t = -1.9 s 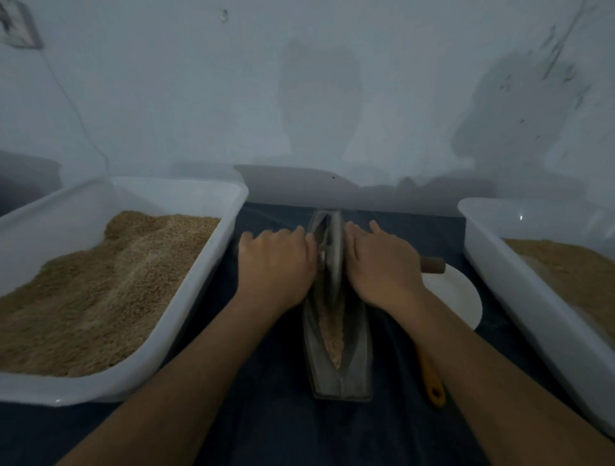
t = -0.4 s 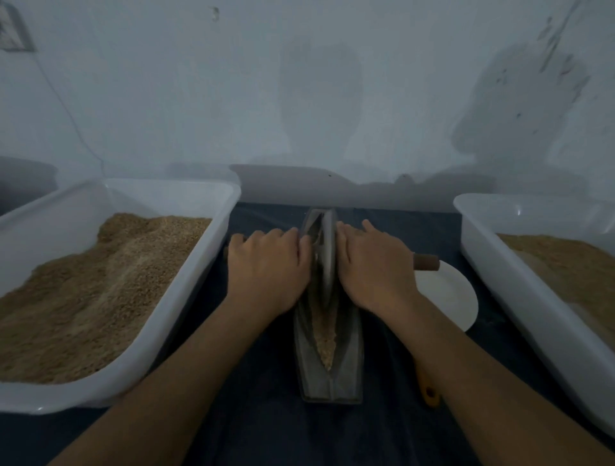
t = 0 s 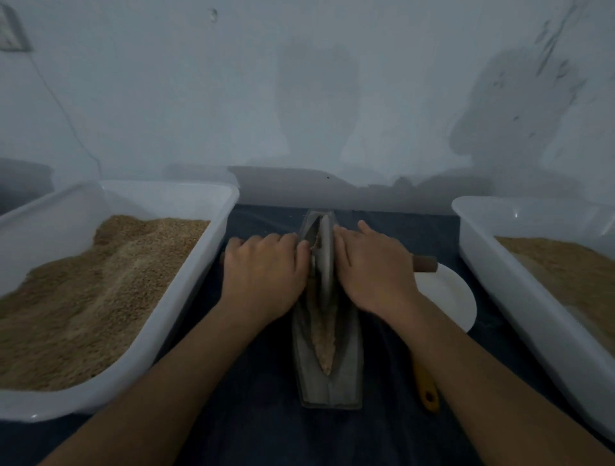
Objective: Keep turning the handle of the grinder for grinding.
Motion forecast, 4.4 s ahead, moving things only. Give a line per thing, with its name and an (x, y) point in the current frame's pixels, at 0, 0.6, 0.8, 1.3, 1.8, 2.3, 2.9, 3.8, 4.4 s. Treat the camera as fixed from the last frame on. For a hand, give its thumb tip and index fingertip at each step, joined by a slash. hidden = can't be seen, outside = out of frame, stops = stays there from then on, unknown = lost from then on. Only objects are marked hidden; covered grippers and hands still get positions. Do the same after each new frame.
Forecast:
metal grinding wheel with axle handle: (326, 259) (321, 276) (324, 248) (319, 269) (322, 265) (324, 241) (324, 241) (319, 258) (325, 255)
left hand: (302, 241)/(292, 252) (298, 264)/(292, 255) (301, 230)/(290, 246) (292, 251)/(287, 265) (297, 255)/(287, 268) (294, 218)/(288, 236) (280, 215)/(276, 228) (280, 244)/(276, 254) (283, 235)/(283, 250)
right hand: (337, 233)/(332, 233) (333, 254)/(329, 233) (335, 222)/(331, 228) (357, 236)/(358, 246) (364, 240)/(380, 274) (366, 227)/(371, 239) (361, 220)/(371, 242) (363, 231)/(369, 261) (360, 236)/(368, 260)

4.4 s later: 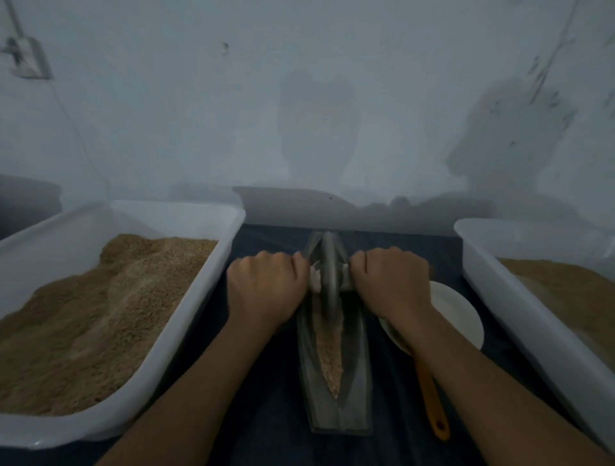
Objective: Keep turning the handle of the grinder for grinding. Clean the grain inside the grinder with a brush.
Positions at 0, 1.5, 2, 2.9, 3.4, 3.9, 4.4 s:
metal grinding wheel with axle handle: (331, 277) (295, 243) (287, 237) (280, 241) (281, 241) (266, 233) (266, 233)
orange-handled brush: (426, 381) (391, 249) (349, 245) (346, 259) (349, 251) (354, 251) (328, 308)
left hand: (290, 257)/(289, 271) (259, 248)/(266, 271) (260, 262)/(258, 262) (246, 251)/(268, 268) (248, 251)/(269, 270) (240, 249)/(260, 260) (238, 251)/(261, 259)
right hand: (365, 257)/(373, 282) (391, 237)/(391, 245) (345, 234)/(353, 255) (342, 225)/(357, 259) (348, 222)/(362, 257) (353, 210)/(360, 229) (317, 253)/(323, 274)

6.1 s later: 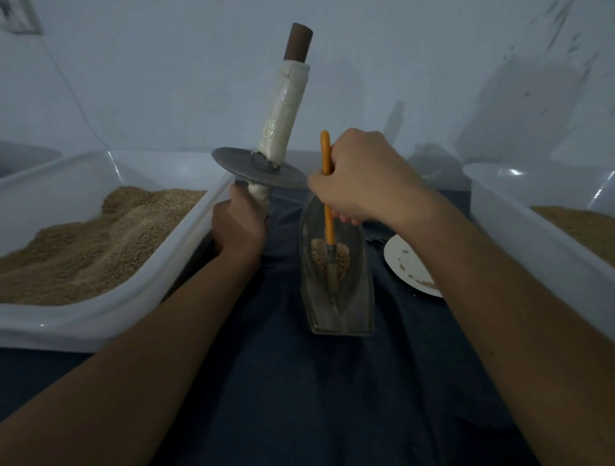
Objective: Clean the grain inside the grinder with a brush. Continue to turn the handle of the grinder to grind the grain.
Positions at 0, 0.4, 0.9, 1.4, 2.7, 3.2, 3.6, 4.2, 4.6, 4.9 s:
metal grinding wheel with axle handle: (261, 167) (264, 169) (265, 167) (266, 168) (298, 192) (319, 209) (326, 220) (329, 227) (331, 208) (330, 217)
orange-handled brush: (329, 219) (323, 222) (326, 221) (334, 216) (437, 239) (426, 293) stops
left hand: (235, 188)/(257, 204) (237, 185)/(261, 201) (239, 186)/(262, 201) (238, 185)/(257, 200) (258, 188)/(262, 219) (276, 194)/(275, 228) (282, 195)/(274, 231) (281, 236)/(277, 231) (292, 191)/(285, 197) (284, 210)/(284, 212)
right hand: (315, 172)/(328, 188) (309, 179)/(323, 199) (316, 181)/(326, 203) (326, 175)/(331, 198) (419, 237)/(407, 231) (434, 239)/(409, 237) (379, 237)/(383, 225) (381, 235)/(388, 223) (369, 226)/(378, 220) (370, 230)/(378, 219)

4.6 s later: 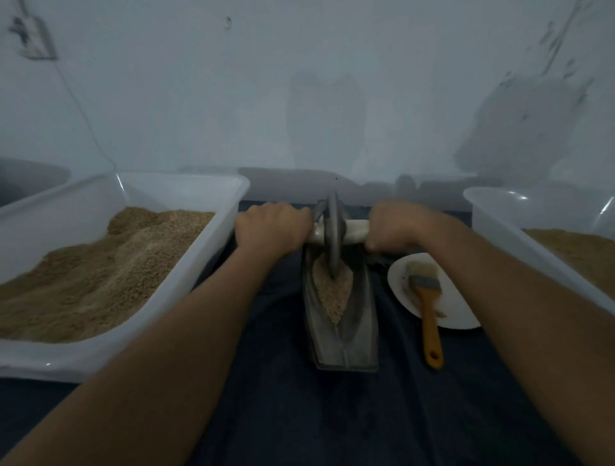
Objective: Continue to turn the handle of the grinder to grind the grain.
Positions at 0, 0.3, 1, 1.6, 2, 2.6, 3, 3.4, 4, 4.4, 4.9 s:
metal grinding wheel with axle handle: (333, 232) (333, 242) (332, 232) (332, 240) (335, 242) (333, 226) (336, 247) (333, 244) (337, 252) (340, 240) (336, 250)
left hand: (295, 215)/(289, 221) (287, 235)/(287, 238) (292, 215)/(285, 225) (277, 230)/(276, 244) (288, 223)/(284, 241) (277, 220)/(274, 225) (288, 229)/(284, 248) (282, 238)/(279, 252) (291, 232)/(284, 251) (284, 225)/(284, 243) (288, 227)/(284, 249)
right hand: (371, 250)/(381, 244) (372, 254)/(380, 244) (376, 250)/(382, 244) (371, 254)/(381, 245) (371, 252)/(386, 247) (367, 243)/(379, 235) (384, 252)/(392, 252) (377, 251)/(390, 247) (391, 261)/(398, 259) (375, 251)/(389, 243) (393, 248)/(397, 252)

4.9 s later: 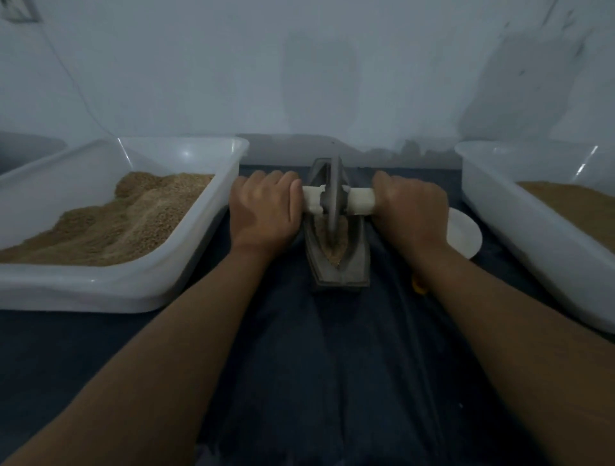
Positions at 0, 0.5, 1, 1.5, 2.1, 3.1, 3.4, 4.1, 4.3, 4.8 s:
metal grinding wheel with axle handle: (333, 200) (332, 185) (335, 199) (336, 183) (333, 204) (332, 201) (331, 190) (331, 197) (327, 176) (329, 191)
left hand: (289, 178)/(285, 200) (281, 178)/(281, 192) (292, 179)/(287, 200) (283, 170)/(281, 185) (283, 186)/(281, 207) (282, 191)/(281, 208) (292, 176)/(289, 187) (299, 173)/(289, 180) (294, 163)/(288, 177) (297, 169)/(290, 183)
right hand: (386, 198)/(390, 201) (366, 201)/(374, 188) (383, 203)/(389, 201) (365, 203)/(376, 191) (387, 200)/(391, 202) (380, 217)/(383, 201) (358, 168)/(371, 188) (360, 170)/(360, 183) (359, 146)/(366, 174) (367, 162)/(367, 192)

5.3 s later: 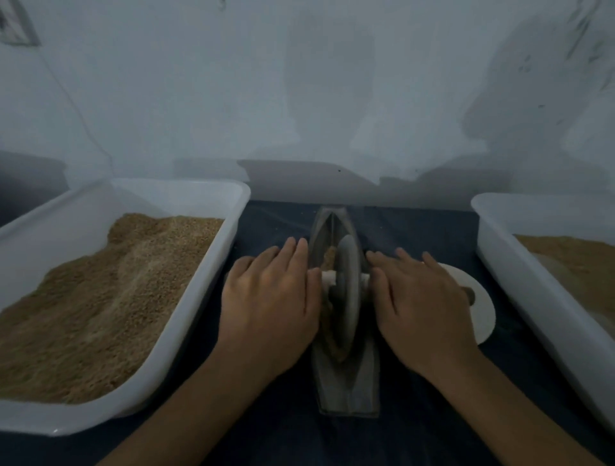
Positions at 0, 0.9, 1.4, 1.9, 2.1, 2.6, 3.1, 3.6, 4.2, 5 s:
metal grinding wheel with axle handle: (349, 286) (341, 243) (338, 281) (334, 284) (335, 281) (340, 288) (334, 248) (340, 250) (340, 264) (337, 244)
left hand: (308, 266)/(299, 247) (311, 218)/(294, 189) (304, 265)/(299, 271) (300, 264)/(300, 281) (302, 263)/(297, 283) (296, 260)/(291, 290) (298, 230)/(296, 248) (300, 224)/(298, 244) (304, 242)/(299, 261) (300, 219)/(296, 213)
right hand: (382, 267)/(372, 259) (370, 219)/(366, 235) (367, 253)/(361, 254) (370, 259)/(370, 258) (363, 248)/(363, 254) (371, 263)/(373, 248) (357, 225)/(364, 249) (366, 230)/(363, 248) (362, 238)/(364, 227) (363, 220)/(367, 247)

